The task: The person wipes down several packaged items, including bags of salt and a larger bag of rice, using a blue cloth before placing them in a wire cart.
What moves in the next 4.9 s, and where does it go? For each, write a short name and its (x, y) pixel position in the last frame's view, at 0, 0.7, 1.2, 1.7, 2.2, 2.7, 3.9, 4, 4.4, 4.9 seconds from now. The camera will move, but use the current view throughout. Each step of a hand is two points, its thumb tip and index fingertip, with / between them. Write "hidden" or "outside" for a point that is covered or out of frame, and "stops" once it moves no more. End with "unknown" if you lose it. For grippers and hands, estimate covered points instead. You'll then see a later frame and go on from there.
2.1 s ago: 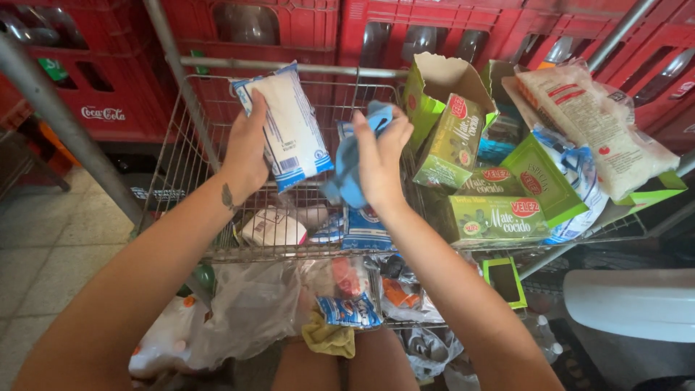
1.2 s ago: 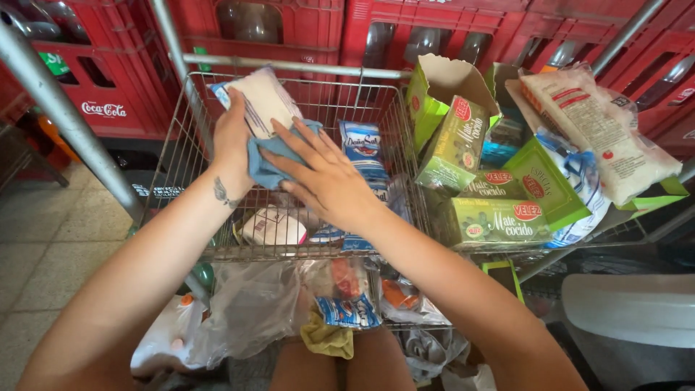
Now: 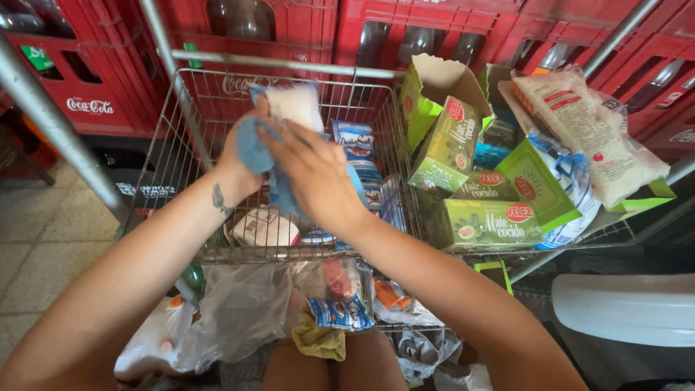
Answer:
blue and white salt bag: (291, 136) (299, 158) (280, 143) (262, 132) (280, 144) (237, 119) (333, 124) (341, 126) (331, 121) (292, 115)
blue cleaning cloth: (271, 159) (349, 137) (293, 146) (306, 182) (290, 143) (294, 202) (332, 191) (332, 190) (334, 186) (322, 197)
left hand: (269, 102)/(294, 110) (291, 114)/(299, 120) (265, 100)/(279, 109) (235, 97)/(252, 102) (263, 96)/(273, 104) (193, 88)/(208, 91) (274, 108)/(298, 141) (285, 112)/(303, 156) (313, 121)/(330, 147) (277, 100)/(287, 113)
right hand: (284, 158)/(261, 135) (370, 113)/(374, 76) (288, 166)/(268, 153) (305, 152)/(286, 141) (295, 163)/(273, 151) (286, 195)/(277, 180) (346, 115)/(340, 129) (352, 114)/(341, 127) (354, 130)/(334, 127) (301, 144)/(293, 156)

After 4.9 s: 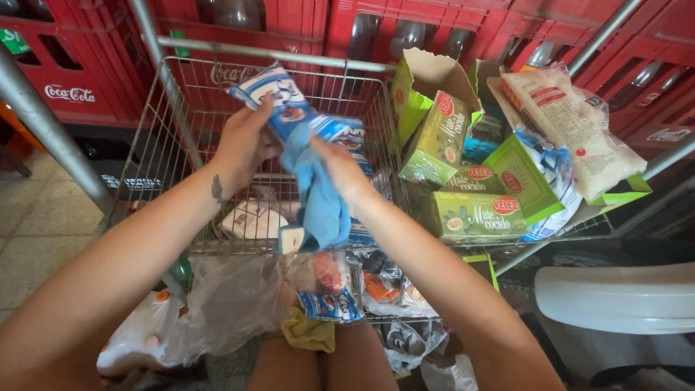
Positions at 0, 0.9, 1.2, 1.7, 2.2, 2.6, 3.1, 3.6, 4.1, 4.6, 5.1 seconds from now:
blue and white salt bag: (287, 109) (303, 143) (304, 143) (311, 141) stops
blue cleaning cloth: (317, 193) (297, 234) (302, 233) (300, 230) (295, 225) (298, 200) (308, 200) (313, 205) (314, 209) (320, 211) (336, 211)
orange and white Mandisoví rice bag: (569, 128) (569, 128) (569, 128) (569, 128) (569, 128) (569, 128) (569, 128) (569, 128) (586, 125) (569, 115) (656, 76)
left hand: (271, 93)/(281, 107) (304, 123)/(299, 131) (305, 125)/(303, 134) (323, 135)/(317, 136) (305, 114)/(288, 117) (260, 161)/(259, 152) (268, 176)/(270, 156) (263, 194)/(278, 168) (273, 203)/(278, 186) (277, 210)/(279, 186) (301, 213)/(316, 173)
right hand: (296, 139)/(287, 151) (264, 232)/(288, 221) (267, 230)/(293, 225) (270, 227)/(295, 224) (263, 213)/(283, 209) (278, 168)/(291, 165) (298, 168)/(296, 156) (525, 173)/(527, 178) (567, 141)/(636, 100) (574, 127)/(604, 108) (660, 57)/outside

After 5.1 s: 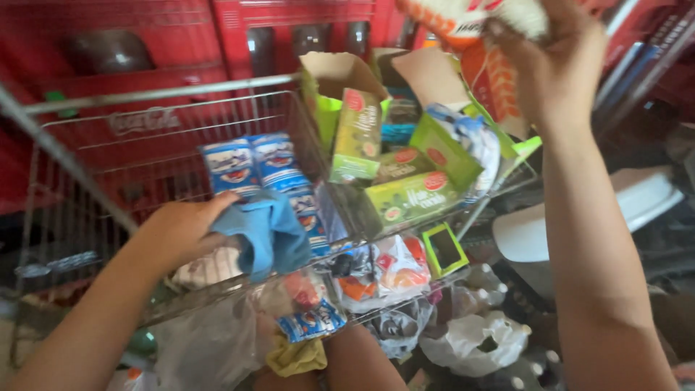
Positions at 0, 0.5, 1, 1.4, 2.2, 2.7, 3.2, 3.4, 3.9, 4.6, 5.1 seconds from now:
blue cleaning cloth: (264, 230) (254, 234) (240, 232) (240, 232) (240, 232) (240, 232) (240, 232) (240, 232) (240, 232) (233, 221) (221, 172)
orange and white Mandisoví rice bag: (483, 38) (240, 104) (228, 152) (228, 138) (191, 150) (199, 141) (173, 145) (175, 147) (192, 139) (139, 126) (196, 135)
left hand: (232, 242)/(237, 198) (233, 262)/(233, 201) (129, 119)/(228, 125) (184, 106)/(217, 113) (110, 111)/(188, 135) (124, 125)/(207, 149) (115, 115)/(170, 112) (122, 111)/(169, 109) (140, 103)/(171, 105) (65, 93)/(109, 98) (148, 108)/(171, 101)
right hand: (482, 21)/outside (258, 81)/(223, 85) (250, 129)/(239, 131) (249, 107)/(230, 115) (201, 137)/(197, 141) (211, 123)/(206, 140) (198, 143)/(195, 163) (199, 151)/(193, 171) (224, 197)/(225, 186) (250, 208)/(233, 199) (220, 193)/(194, 180)

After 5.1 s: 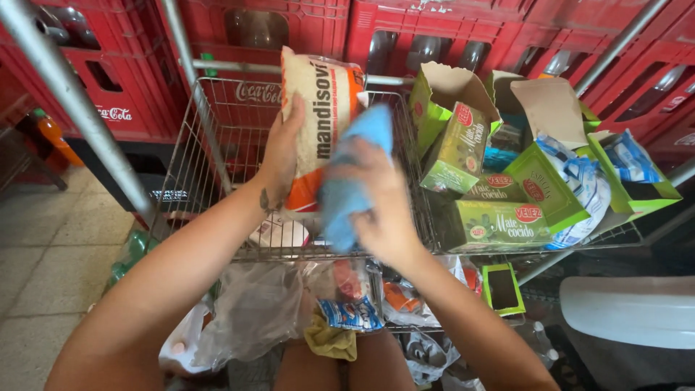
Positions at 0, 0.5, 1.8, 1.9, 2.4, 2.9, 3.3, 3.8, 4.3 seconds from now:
blue cleaning cloth: (354, 174) (319, 144) (310, 131) (340, 100) (249, 148) (307, 106) (321, 92) (279, 133) (330, 132)
orange and white Mandisoví rice bag: (318, 128) (309, 125) (227, 103) (233, 106) (239, 97) (280, 156) (290, 140) (216, 95) (234, 101)
left hand: (296, 97)/(310, 93) (288, 104)/(305, 95) (177, 87)/(219, 69) (180, 89)/(219, 73) (187, 78)/(216, 63) (281, 102)/(306, 111) (271, 91)/(303, 110) (158, 74)/(192, 68) (176, 72)/(206, 61)
right hand: (342, 193)/(323, 174) (310, 138)/(315, 65) (337, 123)/(349, 93) (361, 122)/(395, 74) (246, 232)/(213, 162) (267, 133)/(270, 81) (301, 105)/(325, 63) (268, 145)/(285, 138) (331, 90)/(355, 93)

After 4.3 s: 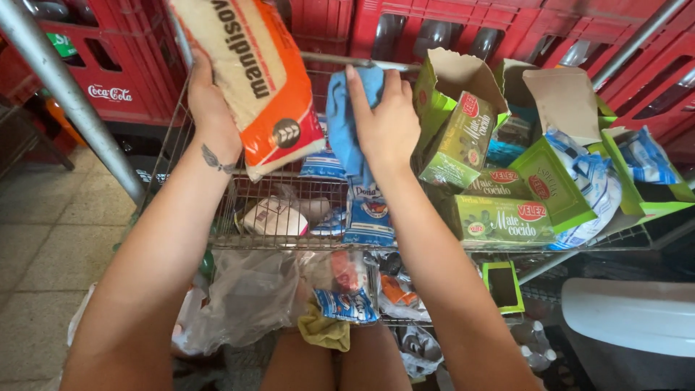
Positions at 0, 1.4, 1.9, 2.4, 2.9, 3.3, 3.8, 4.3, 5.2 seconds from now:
blue cleaning cloth: (350, 117) (299, 108) (269, 161) (369, 69) (325, 89) (299, 143) (343, 130) (359, 147) (341, 111)
orange and white Mandisoví rice bag: (252, 83) (302, 97) (251, 77) (291, 107) (289, 115) (235, 81) (266, 95) (308, 115) (324, 108)
left hand: (195, 50)/(225, 40) (268, 76)/(287, 89) (200, 47)/(228, 51) (254, 65)/(288, 69) (267, 71)/(296, 74) (181, 50)/(205, 38) (213, 60)/(242, 60) (271, 77)/(301, 91) (317, 89)/(316, 107)
right hand: (353, 73)/(377, 78) (267, 160)/(251, 124) (264, 216)/(239, 199) (377, 65)/(398, 34) (318, 97)/(337, 60) (288, 130)/(285, 124) (349, 96)/(358, 98) (326, 96)/(323, 106) (314, 129)/(337, 103)

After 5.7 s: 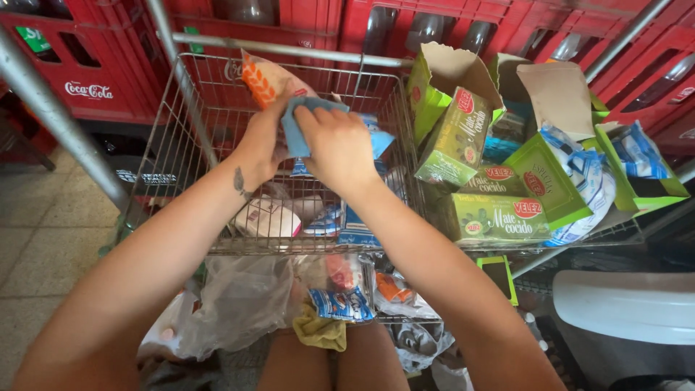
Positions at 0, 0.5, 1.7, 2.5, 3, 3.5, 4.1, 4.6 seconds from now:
blue cleaning cloth: (324, 126) (373, 84) (344, 100) (291, 165) (293, 141) (305, 97) (357, 87) (321, 148)
orange and white Mandisoví rice bag: (288, 100) (287, 108) (298, 121) (300, 104) (319, 99) (325, 139) (313, 146) (313, 115)
left hand: (294, 85)/(304, 110) (258, 62)/(288, 72) (270, 65)/(291, 94) (256, 58)/(283, 92) (261, 59)/(311, 78) (286, 74)/(315, 105) (312, 90)/(347, 123) (265, 63)/(312, 91)
right hand: (311, 159)/(302, 118) (378, 63)/(380, 73) (304, 99)/(322, 105) (290, 199)/(263, 200) (331, 172)/(277, 151) (315, 126)/(298, 75) (360, 56)/(360, 92) (345, 192)/(326, 150)

